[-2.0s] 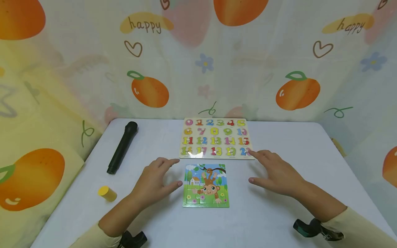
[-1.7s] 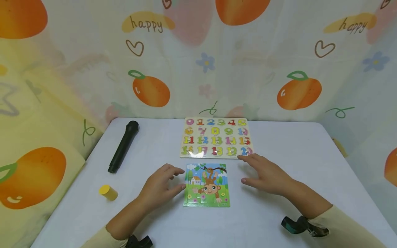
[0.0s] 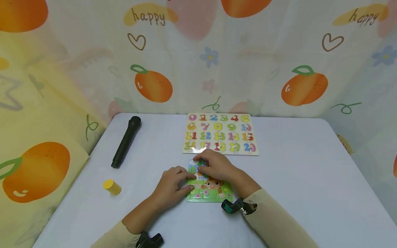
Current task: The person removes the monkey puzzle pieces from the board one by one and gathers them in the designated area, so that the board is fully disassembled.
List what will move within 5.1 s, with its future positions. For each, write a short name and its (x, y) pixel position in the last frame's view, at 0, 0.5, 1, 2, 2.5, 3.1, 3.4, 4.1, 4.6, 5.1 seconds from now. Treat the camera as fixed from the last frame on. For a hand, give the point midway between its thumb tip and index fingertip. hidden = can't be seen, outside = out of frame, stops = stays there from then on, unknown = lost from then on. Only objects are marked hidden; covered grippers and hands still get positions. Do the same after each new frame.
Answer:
jigsaw piece with cloud and treetop: (195, 167) (195, 167) (196, 167) (196, 167) (197, 166) (198, 164) (201, 162) (219, 164) (234, 167) (239, 170)
right hand: (192, 164) (194, 166) (195, 165) (196, 165) (194, 164) (194, 159) (198, 156) (214, 158) (228, 163) (234, 165)

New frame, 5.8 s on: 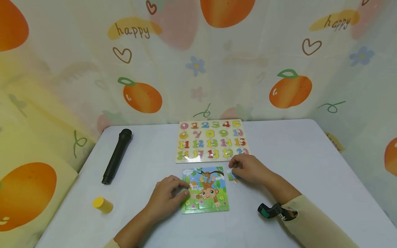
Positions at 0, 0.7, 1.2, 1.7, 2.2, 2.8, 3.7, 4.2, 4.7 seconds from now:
left hand: (186, 190) (197, 192) stops
right hand: (227, 168) (216, 167) (199, 170) (195, 175) (196, 176) (198, 176) (197, 174) stops

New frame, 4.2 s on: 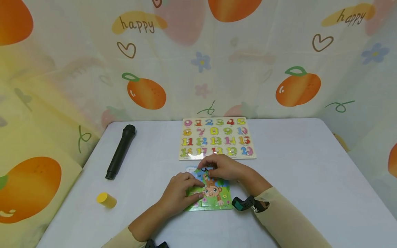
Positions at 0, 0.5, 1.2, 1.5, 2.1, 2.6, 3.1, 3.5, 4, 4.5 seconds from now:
jigsaw piece with monkey tail on branch: (206, 172) (206, 172) (206, 171) (209, 169) (231, 168) (248, 171) (254, 172) stops
left hand: (200, 191) (200, 191) (201, 189) (201, 189) (201, 188) (201, 188) (201, 188) (200, 188) (205, 190) (215, 192)
right hand: (200, 171) (201, 171) (201, 168) (205, 165) (226, 165) (243, 167) (249, 169) (248, 168) (248, 166) (240, 163)

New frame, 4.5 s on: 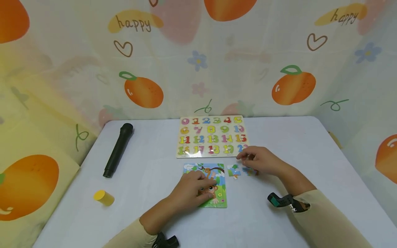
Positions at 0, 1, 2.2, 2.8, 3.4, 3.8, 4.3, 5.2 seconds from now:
jigsaw piece with branch end and sky: (218, 171) (214, 172) (215, 172) (214, 169) (220, 166) (234, 167) (252, 169) (272, 170)
right hand: (236, 161) (207, 175) (209, 176) (207, 170) (212, 164) (225, 162) (243, 163) (263, 165)

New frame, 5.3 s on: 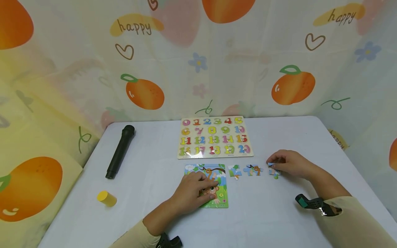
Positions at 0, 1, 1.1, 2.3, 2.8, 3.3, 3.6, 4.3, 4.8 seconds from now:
left hand: (213, 189) (207, 191) (203, 189) (184, 185) stops
right hand: (265, 165) (262, 160) (260, 160) (203, 172) (190, 178) (190, 182) (192, 180) stops

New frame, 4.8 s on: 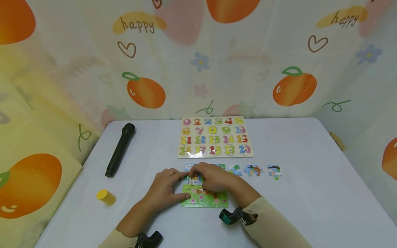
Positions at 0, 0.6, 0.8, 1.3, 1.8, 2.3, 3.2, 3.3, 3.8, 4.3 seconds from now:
jigsaw piece with little house: (194, 182) (193, 181) (193, 181) (194, 180) (206, 177) (227, 178) (237, 190) stops
right hand: (193, 181) (189, 179) (189, 178) (191, 174) (202, 173) (223, 175) (234, 186) stops

